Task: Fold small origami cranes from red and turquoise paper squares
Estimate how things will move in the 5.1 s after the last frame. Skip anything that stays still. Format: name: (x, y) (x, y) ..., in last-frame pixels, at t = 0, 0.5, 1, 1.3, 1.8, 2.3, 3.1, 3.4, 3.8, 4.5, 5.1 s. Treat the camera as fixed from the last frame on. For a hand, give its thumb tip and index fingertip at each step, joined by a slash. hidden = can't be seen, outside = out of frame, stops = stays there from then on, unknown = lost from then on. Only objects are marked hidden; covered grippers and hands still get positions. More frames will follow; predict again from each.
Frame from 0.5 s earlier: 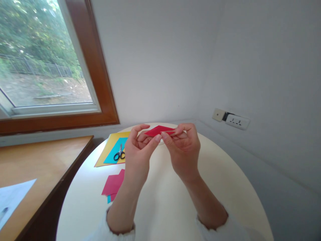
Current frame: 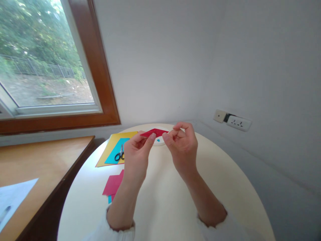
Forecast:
red folded origami paper: (154, 133) (159, 134) (155, 135) (156, 131) (154, 135) (153, 139) (156, 145) stops
left hand: (156, 133)/(157, 136) (160, 134)/(162, 142) (158, 133)/(158, 141) (159, 134)/(161, 133) (155, 133)/(157, 137) (154, 136)/(155, 144) (164, 146)/(159, 152) (162, 150)/(161, 156) (163, 151)/(162, 157) (166, 154)/(164, 157) (170, 153)/(166, 153)
right hand: (162, 134)/(173, 129) (165, 132)/(163, 134) (159, 135)/(155, 133) (160, 133)/(158, 131) (160, 135)/(157, 133) (159, 141)/(156, 137) (160, 147)/(160, 149) (162, 151)/(161, 151) (163, 150)/(162, 153) (165, 148)/(162, 154) (165, 147)/(162, 153)

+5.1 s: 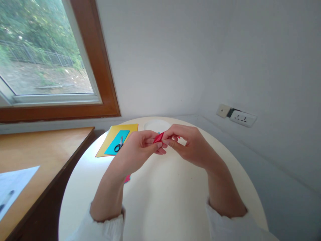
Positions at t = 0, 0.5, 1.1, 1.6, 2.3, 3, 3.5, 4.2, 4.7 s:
red folded origami paper: (159, 138) (159, 134) (159, 128) (159, 128) (159, 128) (165, 127) (164, 126) (162, 128) (161, 129)
left hand: (172, 145)/(168, 146) (166, 141)/(167, 142) (162, 131)/(163, 138) (159, 127)/(161, 135) (160, 127)/(153, 127) (166, 127)/(162, 138) (164, 129)/(157, 142) (161, 128)/(158, 141) (165, 129)/(163, 136)
right hand: (167, 139)/(163, 145) (164, 137)/(162, 142) (161, 133)/(160, 137) (158, 128)/(160, 130) (159, 127)/(160, 134) (164, 122)/(167, 134) (165, 121)/(165, 131) (166, 120)/(163, 132) (164, 126)/(167, 129)

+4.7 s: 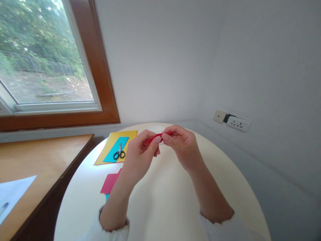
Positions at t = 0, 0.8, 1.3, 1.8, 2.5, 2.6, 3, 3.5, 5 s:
left hand: (161, 137)/(160, 144) (156, 135)/(156, 133) (154, 136)/(156, 136) (162, 141)/(159, 138) (160, 137)/(155, 140) (160, 136)/(154, 141) (160, 137)/(143, 137) (161, 136)/(153, 127) (159, 135)/(151, 131)
right hand: (160, 135)/(163, 137) (161, 135)/(157, 133) (159, 138)/(156, 142) (160, 137)/(159, 140) (159, 138)/(158, 139) (158, 138)/(158, 139) (159, 138)/(164, 133) (160, 134)/(171, 129) (157, 134)/(156, 130)

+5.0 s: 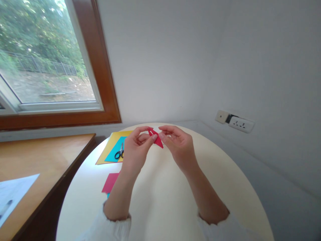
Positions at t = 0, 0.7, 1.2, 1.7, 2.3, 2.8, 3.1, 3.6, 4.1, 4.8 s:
red folded origami paper: (156, 138) (159, 135) (158, 140) (160, 143) (161, 137) (159, 135) (157, 134) (161, 134) stops
left hand: (161, 135)/(153, 131) (162, 134)/(156, 133) (161, 138)/(159, 138) (167, 142)/(164, 141) (165, 139)/(162, 137) (165, 138)/(161, 137) (164, 136)/(160, 135) (163, 136)/(160, 135) (159, 137)/(157, 136) (158, 134)/(156, 134)
right hand: (159, 134)/(158, 130) (162, 132)/(160, 132) (161, 142)/(157, 143) (162, 143)/(162, 148) (162, 138)/(162, 140) (161, 138)/(160, 139) (159, 137)/(159, 137) (160, 136)/(169, 130) (160, 136)/(171, 127) (159, 136)/(170, 127)

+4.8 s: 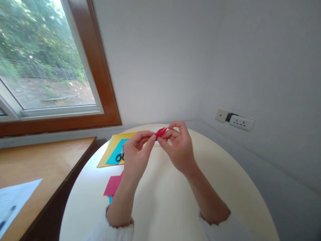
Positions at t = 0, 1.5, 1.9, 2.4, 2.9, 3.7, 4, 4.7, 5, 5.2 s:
red folded origami paper: (160, 133) (154, 133) (153, 134) (155, 133) (154, 134) (153, 131) stops
left hand: (157, 135)/(155, 135) (160, 136)/(157, 135) (158, 136)/(156, 137) (159, 136)/(157, 135) (158, 137)/(156, 135) (158, 135)/(156, 132) (158, 134)/(155, 132) (154, 133)/(148, 134) (155, 134)/(151, 136) (156, 136)/(153, 135)
right hand: (158, 138)/(169, 129) (162, 138)/(155, 137) (162, 137)/(156, 137) (161, 136)/(159, 138) (161, 137)/(157, 139) (161, 137)/(155, 137) (161, 138)/(155, 137) stops

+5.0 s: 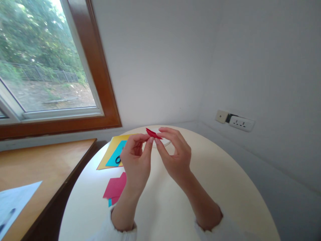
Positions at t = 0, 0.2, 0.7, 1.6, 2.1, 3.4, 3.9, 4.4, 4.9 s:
right hand: (159, 139)/(155, 137) (158, 139)/(154, 138) (160, 138)/(156, 133) (158, 137)/(152, 137) (159, 137)/(155, 134) (153, 139)/(155, 137) (152, 139)/(155, 138) (154, 140)/(156, 139) (154, 140)/(157, 138)

